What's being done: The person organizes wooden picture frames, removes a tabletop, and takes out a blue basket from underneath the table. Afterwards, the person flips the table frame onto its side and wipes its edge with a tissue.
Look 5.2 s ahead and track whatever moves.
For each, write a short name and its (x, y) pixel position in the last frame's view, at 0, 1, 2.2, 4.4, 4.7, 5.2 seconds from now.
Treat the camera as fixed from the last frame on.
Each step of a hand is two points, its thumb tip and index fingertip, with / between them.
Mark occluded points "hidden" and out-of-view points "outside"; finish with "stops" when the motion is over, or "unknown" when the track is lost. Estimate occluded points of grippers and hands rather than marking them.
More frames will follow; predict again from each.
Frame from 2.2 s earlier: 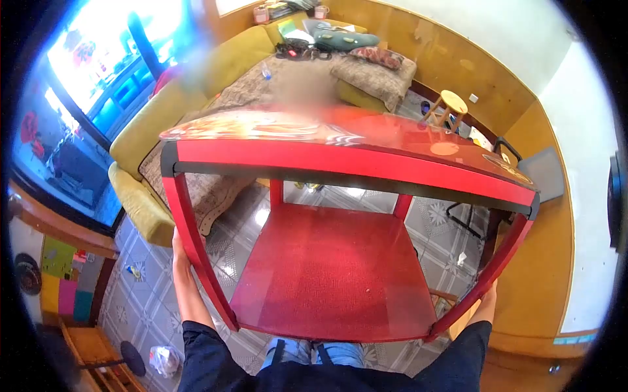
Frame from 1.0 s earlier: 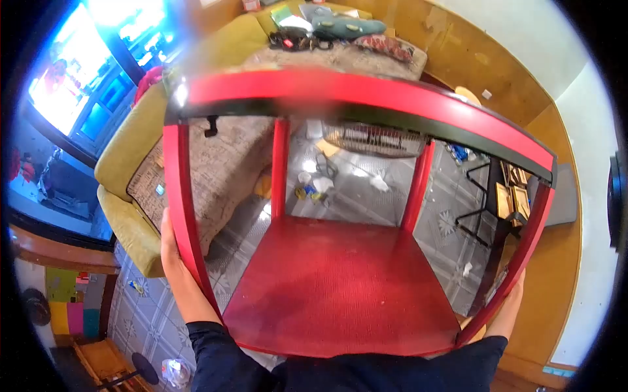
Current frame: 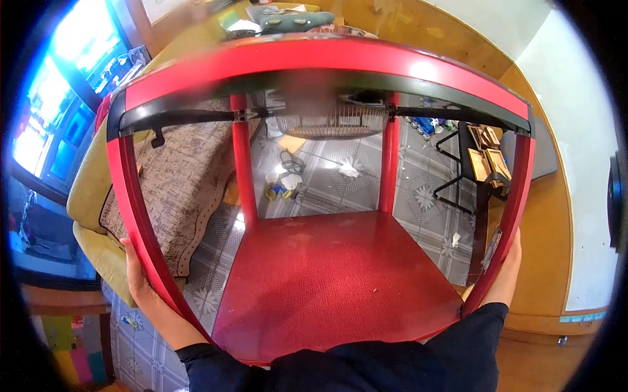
red square heater table: (322, 191) (326, 134) (326, 100) (320, 108) (320, 95) (316, 93)
left hand: (122, 235)/(141, 230) (135, 151)/(150, 159) (162, 95)/(173, 106) (185, 69)/(188, 83) (183, 75)/(186, 85) (199, 65)/(201, 78)
right hand: (514, 215)/(506, 217) (504, 164)/(497, 166) (491, 129)/(485, 132) unknown

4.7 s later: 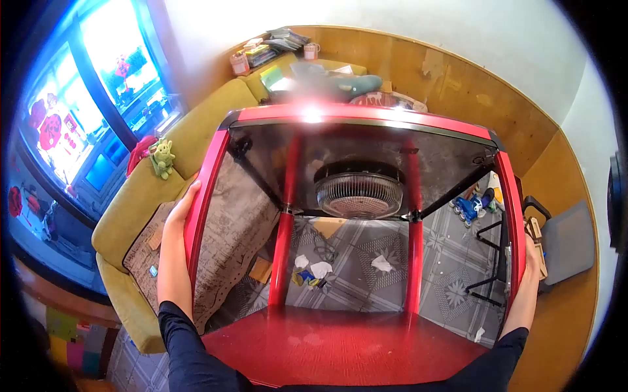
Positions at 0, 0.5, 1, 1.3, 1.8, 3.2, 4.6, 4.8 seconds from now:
red square heater table: (348, 240) (348, 224) (356, 187) (344, 194) (328, 221) (337, 308) (304, 291) (331, 269)
left hand: (197, 181)/(203, 186) (217, 164)/(222, 176) (243, 141)/(244, 160) (241, 145)/(241, 164) (282, 332)/(283, 279) (292, 317)/(286, 298) (291, 302)/(276, 288) (283, 303)/(268, 288)
right hand: (520, 229)/(514, 232) (511, 214)/(506, 217) (502, 196)/(496, 200) (504, 197)/(497, 204) (420, 322)/(443, 303) (418, 320)/(440, 302) (439, 307)/(453, 290) (442, 305)/(456, 288)

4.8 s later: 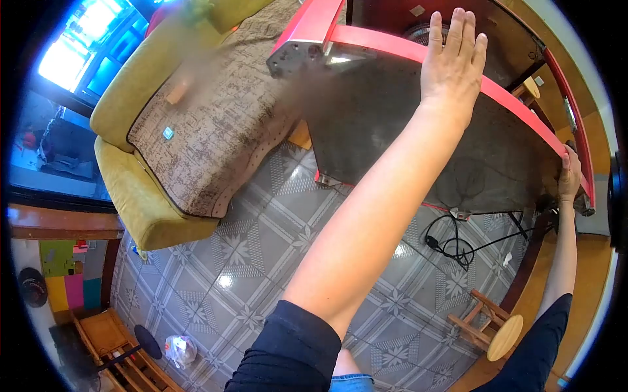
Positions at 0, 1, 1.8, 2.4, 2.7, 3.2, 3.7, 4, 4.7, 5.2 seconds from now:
red square heater table: (442, 103) (440, 95) (474, 85) (548, 139) (517, 139) (500, 133) (499, 131) (498, 130) (513, 129) (526, 128)
left hand: (465, 77)/(481, 31) (475, 69)/(461, 60) (467, 108)/(471, 68) (460, 111)/(468, 73) (448, 102)/(458, 67) (426, 83)/(425, 35) unknown
right hand: (566, 153)/(567, 146) (570, 152)/(569, 144) (561, 155)/(566, 150) (564, 161)/(568, 155) (574, 187)/(587, 180) (362, 357)/(368, 356) (366, 350)/(368, 352) (381, 349)/(381, 351) (386, 343)/(388, 342) (512, 278)/(519, 274)

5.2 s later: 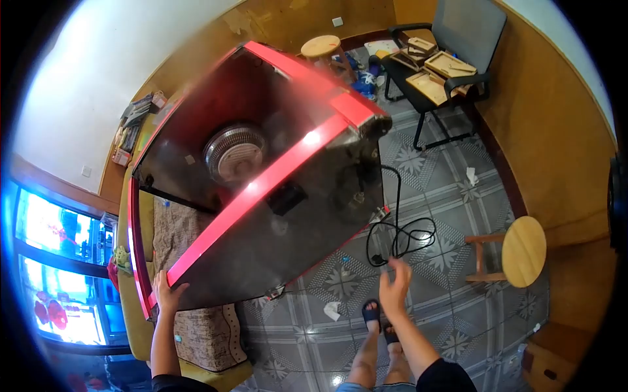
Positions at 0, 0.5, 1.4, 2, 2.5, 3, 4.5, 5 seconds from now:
red square heater table: (255, 181) (267, 177) (285, 181) (306, 183) (305, 197) (271, 186) stops
left hand: (186, 286)/(169, 276) (187, 286)/(168, 276) (180, 274)/(169, 266) (181, 267)/(172, 264) (173, 290)/(166, 279) (299, 317)/(273, 312) (365, 279)/(364, 274) (336, 248)/(327, 243)
right hand: (387, 277)/(393, 266) (362, 136)/(389, 110) (353, 138)/(392, 117) (350, 131)/(399, 117) (353, 139)/(391, 117) (397, 180)/(415, 152) (393, 271)/(395, 264) (391, 263)/(393, 258)

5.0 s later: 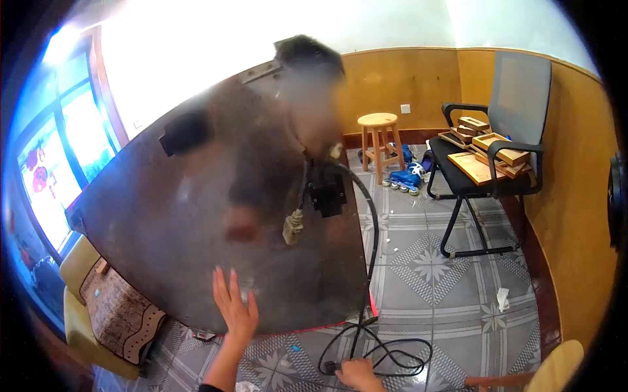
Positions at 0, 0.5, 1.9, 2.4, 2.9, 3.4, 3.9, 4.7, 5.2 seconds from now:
red square heater table: (235, 201) (239, 198) (223, 209) (225, 211) (224, 203) (226, 182) (191, 141) (200, 129) (203, 122)
left hand: (250, 296)/(235, 274) (251, 242)/(246, 216) (253, 239)/(245, 217) (254, 238)/(246, 216) (256, 239)/(245, 219) (252, 253)/(242, 221) (213, 80)/(209, 75) (233, 99)/(220, 99) (234, 97)/(221, 97)
right hand: (337, 374)/(345, 370) (346, 374)/(346, 371) (366, 376)/(372, 371) (368, 370)/(365, 360) (392, 363)/(394, 362) (354, 355)/(361, 350) (270, 67)/(306, 36) (277, 67)/(310, 38) (277, 68)/(313, 41)

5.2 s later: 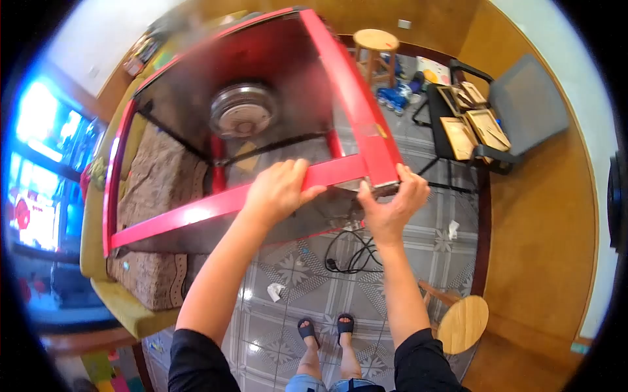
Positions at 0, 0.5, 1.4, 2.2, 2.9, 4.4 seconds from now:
red square heater table: (250, 152) (240, 161) (158, 224) (164, 229) (173, 231) (155, 227)
left hand: (320, 188)/(298, 173) (321, 189)/(298, 173) (219, 342)/(214, 331) (228, 345)/(228, 343) (234, 348)/(233, 345) (203, 364)/(205, 362)
right hand: (365, 184)/(399, 167) (360, 202)/(382, 194) (211, 301)/(195, 287) (123, 244)/(117, 238) (124, 241)/(119, 233) (124, 247)/(114, 238)

